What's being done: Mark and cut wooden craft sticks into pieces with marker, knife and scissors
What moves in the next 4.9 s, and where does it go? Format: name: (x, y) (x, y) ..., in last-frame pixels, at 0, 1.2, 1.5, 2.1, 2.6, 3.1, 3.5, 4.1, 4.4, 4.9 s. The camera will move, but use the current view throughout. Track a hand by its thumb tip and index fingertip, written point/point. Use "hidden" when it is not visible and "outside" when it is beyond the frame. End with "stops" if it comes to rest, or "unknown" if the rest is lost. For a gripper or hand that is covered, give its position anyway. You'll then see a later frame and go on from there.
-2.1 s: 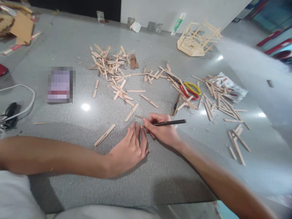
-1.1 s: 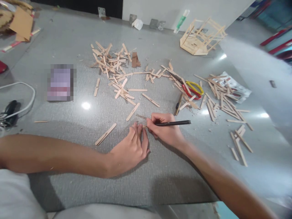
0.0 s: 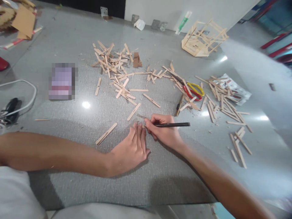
black marker pen: (170, 125) (170, 125) (170, 124) (172, 124) (196, 126) (195, 126) (194, 126) (188, 128) (186, 130) (149, 194)
left hand: (147, 148)/(143, 129) (141, 146)/(143, 135) (142, 147)/(142, 136) (141, 146)/(142, 134) (139, 137)/(145, 137) (139, 100)/(148, 91) (132, 105)/(148, 93) (126, 116)/(159, 104) (128, 118)/(156, 105) (146, 129)/(155, 118)
right hand: (143, 120)/(154, 132) (143, 120)/(154, 132) (143, 121)/(155, 132) (145, 120)/(157, 131) (159, 110)/(166, 122) (158, 109)/(163, 121) (156, 110)/(163, 121) (155, 113)/(160, 122) (153, 114)/(158, 120) (130, 153)/(117, 148)

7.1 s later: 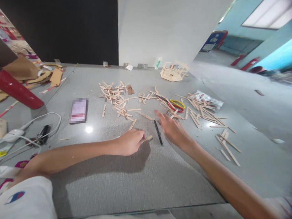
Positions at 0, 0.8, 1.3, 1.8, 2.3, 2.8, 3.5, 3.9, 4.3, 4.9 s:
gold and black craft knife: hidden (176, 117) (181, 122) (175, 126) (168, 121) (168, 123) (166, 136) (166, 136) (165, 136) (163, 139)
wooden craft stick: (146, 139) (147, 137) (150, 135) (144, 130) (143, 131) (144, 132) (146, 133) (148, 137) stops
left hand: (139, 140)/(141, 143) (139, 161)/(147, 161) (125, 154)/(152, 147) (126, 155)/(145, 141) (150, 156)/(150, 141) (149, 155)/(150, 140) (150, 156)/(146, 137) (150, 155)/(145, 133) (151, 157)/(146, 133) (152, 158)/(145, 133)
right hand: (163, 122)/(154, 113) (172, 111)/(166, 114) (166, 117)/(165, 121) (158, 123)/(157, 124) (162, 117)/(156, 125) (160, 120)/(154, 126) (149, 130)/(153, 136) (150, 130)/(154, 138) (149, 130)/(154, 139) (146, 132)/(154, 141)

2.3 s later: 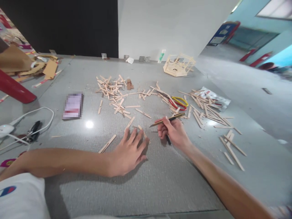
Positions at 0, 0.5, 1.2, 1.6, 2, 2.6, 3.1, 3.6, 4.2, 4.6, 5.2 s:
gold and black craft knife: (169, 120) (169, 122) (167, 138) (167, 138) (166, 138) (163, 142) (164, 142) (165, 144) (167, 142) (168, 140) (165, 122)
wooden craft stick: (141, 130) (142, 130) (144, 132) (146, 135) stops
left hand: (147, 156)/(147, 140) (146, 155)/(148, 140) (147, 156)/(144, 136) (147, 156)/(142, 131) (148, 158)/(144, 131) (149, 158)/(143, 132) stops
right hand: (162, 116)/(155, 124) (159, 119)/(153, 124) (147, 129)/(152, 135) (148, 129)/(152, 138) (147, 129)/(153, 138) (144, 131)/(152, 141) (145, 131)/(152, 142) (146, 133)/(152, 142) (148, 131)/(152, 142) (148, 130)/(151, 140) (157, 118)/(155, 122)

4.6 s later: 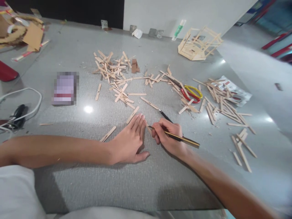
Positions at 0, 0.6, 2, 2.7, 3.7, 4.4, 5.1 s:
gold and black craft knife: (177, 137) (176, 116) (172, 116) (178, 127) (174, 129) (174, 133) (171, 137)
right hand: (153, 124)/(156, 134) (167, 110)/(163, 115) (175, 107)/(167, 120) (161, 120)/(159, 120) (154, 120)/(155, 124) (154, 120)/(155, 133) (150, 122)/(156, 135)

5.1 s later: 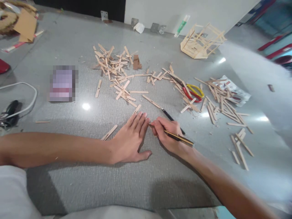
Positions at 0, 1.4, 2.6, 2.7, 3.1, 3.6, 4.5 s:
gold and black craft knife: (174, 136) (180, 137) (174, 135) (174, 135) (175, 133) (177, 134) (184, 132)
left hand: (151, 153)/(148, 121) (150, 152)/(147, 121) (150, 153)/(146, 121) (150, 152)/(146, 121) (150, 152)/(146, 120) (149, 152)/(147, 121) (140, 135)/(143, 128)
right hand: (153, 120)/(158, 134) (161, 119)/(157, 131) (152, 120)/(158, 134) (153, 121)/(159, 134) (154, 121)/(158, 135) (159, 119)/(157, 131) (171, 114)/(162, 124)

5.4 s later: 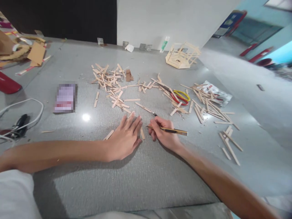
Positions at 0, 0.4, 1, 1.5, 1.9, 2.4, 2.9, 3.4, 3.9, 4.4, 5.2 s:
gold and black craft knife: (169, 130) (166, 131) (164, 132) (162, 135) (163, 136) (165, 134) (166, 135) (163, 135) (162, 137) (165, 135) (168, 135)
left hand: (141, 139)/(142, 123) (141, 138)/(141, 125) (141, 138)/(140, 125) (142, 140)/(141, 123) (140, 140)/(141, 124) (141, 140)/(141, 125) (142, 141)/(142, 126) (142, 141)/(142, 124) (143, 141)/(142, 124) (142, 141)/(141, 122) (128, 129)/(132, 132)
right hand: (149, 119)/(153, 130) (146, 122)/(151, 133) (145, 123)/(150, 133) (143, 122)/(149, 134) (143, 124)/(149, 136) (146, 121)/(151, 134) (146, 122)/(150, 134) (142, 123)/(150, 135) (143, 124)/(151, 135) (146, 122)/(150, 136) (149, 121)/(152, 131)

